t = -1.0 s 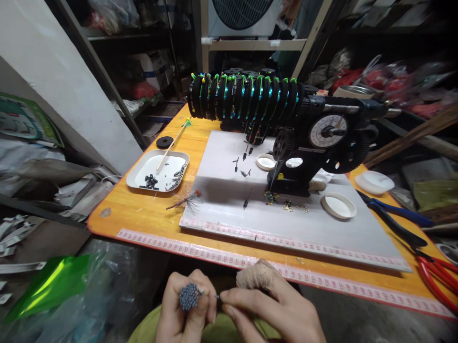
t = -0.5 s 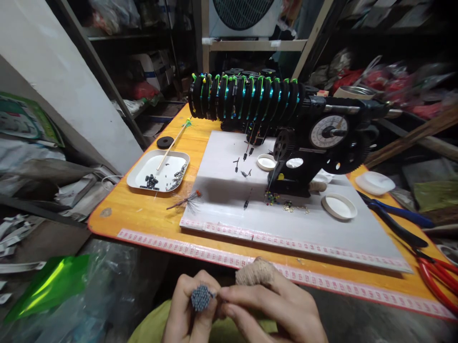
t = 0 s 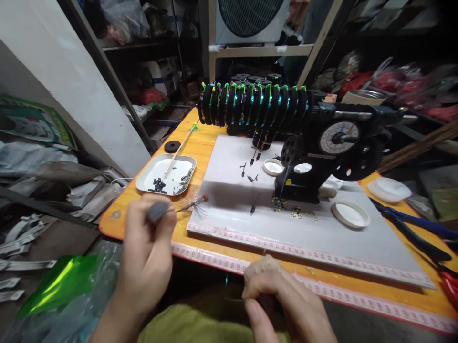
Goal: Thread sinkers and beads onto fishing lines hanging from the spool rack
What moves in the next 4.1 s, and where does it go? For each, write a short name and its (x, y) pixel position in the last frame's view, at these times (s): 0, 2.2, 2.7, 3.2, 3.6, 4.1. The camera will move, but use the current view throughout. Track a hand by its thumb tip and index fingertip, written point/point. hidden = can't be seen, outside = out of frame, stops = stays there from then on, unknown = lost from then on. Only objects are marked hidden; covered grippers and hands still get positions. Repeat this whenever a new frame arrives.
bundle of blue-grey beads: (157, 212) hidden hidden hidden (168, 323) (200, 342)
bundle of orange beads on wires: (195, 203) hidden hidden hidden (195, 282) (216, 309)
right hand: (256, 297)/(254, 310) (254, 306)/(242, 310) (254, 318)/(246, 317) (255, 309)/(247, 314) (270, 301)/(261, 298) (247, 299)/(236, 318)

